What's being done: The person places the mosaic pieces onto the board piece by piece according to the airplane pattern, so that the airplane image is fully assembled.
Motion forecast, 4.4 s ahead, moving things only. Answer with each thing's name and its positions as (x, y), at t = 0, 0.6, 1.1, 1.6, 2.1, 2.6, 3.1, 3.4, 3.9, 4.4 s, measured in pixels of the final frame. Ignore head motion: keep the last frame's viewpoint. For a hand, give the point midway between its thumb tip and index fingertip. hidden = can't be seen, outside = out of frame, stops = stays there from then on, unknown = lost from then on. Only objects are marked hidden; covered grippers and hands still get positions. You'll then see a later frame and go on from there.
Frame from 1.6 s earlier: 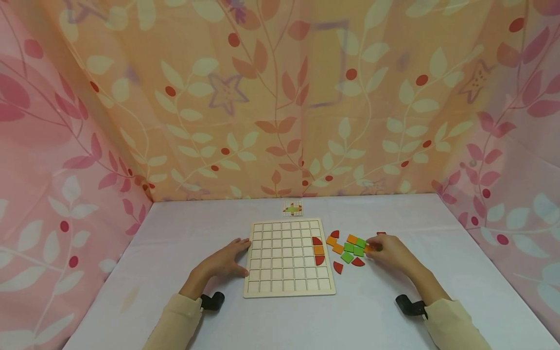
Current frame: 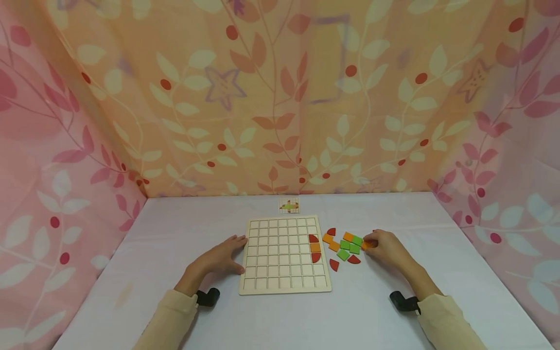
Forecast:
orange square tile: (368, 245) (367, 242) (363, 240) (356, 237) (348, 235) (335, 233) (327, 235) (321, 237) (310, 242) (304, 247)
right hand: (365, 248) (364, 244) (361, 241) (354, 237) (345, 235) (334, 234) (323, 236) (317, 238) (306, 243) (300, 250)

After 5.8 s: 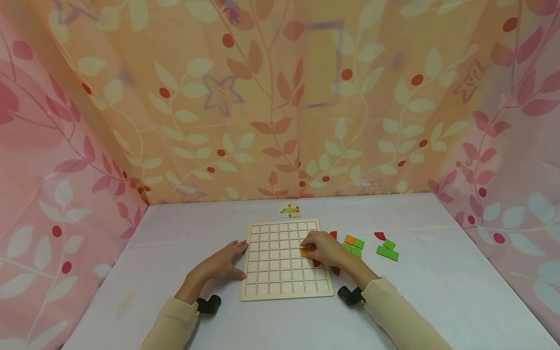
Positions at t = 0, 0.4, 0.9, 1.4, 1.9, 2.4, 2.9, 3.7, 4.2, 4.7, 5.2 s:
orange square tile: (350, 239) (350, 239) hidden hidden hidden (350, 238) (350, 239) (350, 238) (347, 238) (339, 238) (331, 242)
right hand: (301, 253) (307, 250) (320, 245) (332, 240) (341, 239) (345, 240) (345, 242) (347, 242) (343, 240) (336, 240) (329, 243)

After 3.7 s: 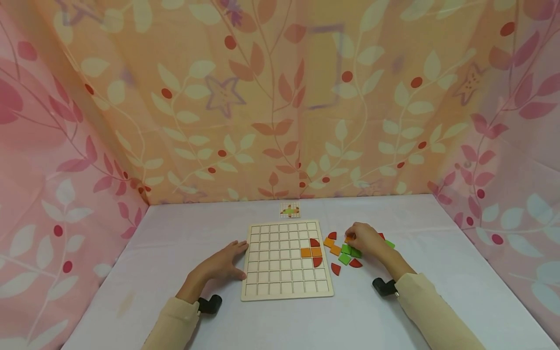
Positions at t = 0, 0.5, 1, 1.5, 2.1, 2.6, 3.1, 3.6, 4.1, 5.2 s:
orange square tile: (350, 239) (347, 238) (339, 239) (331, 242) (320, 249) (312, 253) (306, 258) (306, 261) stops
right hand: (346, 242) (343, 240) (336, 241) (329, 244) (318, 250) (309, 256) (302, 261) (302, 264) (302, 265) (307, 257)

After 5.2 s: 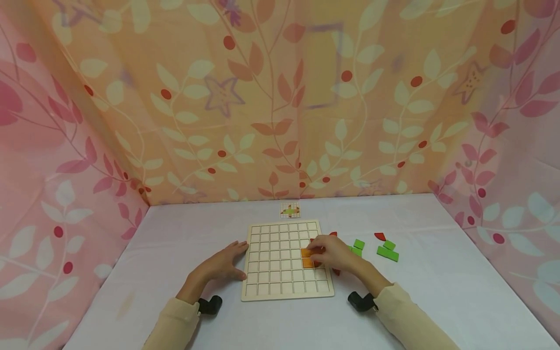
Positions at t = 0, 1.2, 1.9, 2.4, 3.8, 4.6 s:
green square tile: (360, 244) hidden hidden (358, 242) (359, 241) (348, 239)
right hand: (307, 257) (336, 242) (351, 242) (355, 245) (357, 246) (345, 240)

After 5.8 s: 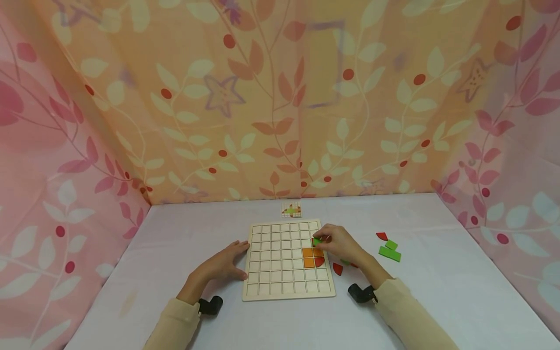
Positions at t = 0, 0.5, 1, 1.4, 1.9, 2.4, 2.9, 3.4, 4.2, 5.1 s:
green square tile: (317, 242) (307, 245) (300, 249) (298, 250) stops
right hand: (313, 244) (303, 247) (296, 251) (293, 251) (290, 256) (291, 256) (291, 256) (304, 246) (348, 240) (384, 248)

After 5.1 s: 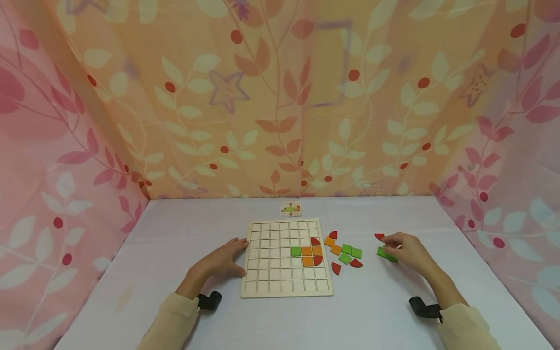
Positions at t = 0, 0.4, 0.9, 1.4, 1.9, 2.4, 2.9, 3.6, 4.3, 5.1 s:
green square tile: (393, 258) (394, 256) (392, 255) (392, 255) (391, 254) (379, 250) (364, 248) (342, 249) (319, 252) (300, 257)
right hand: (383, 248) (389, 255) (392, 258) (393, 259) (392, 258) (380, 254) (364, 251) (341, 252) (317, 255) (296, 260)

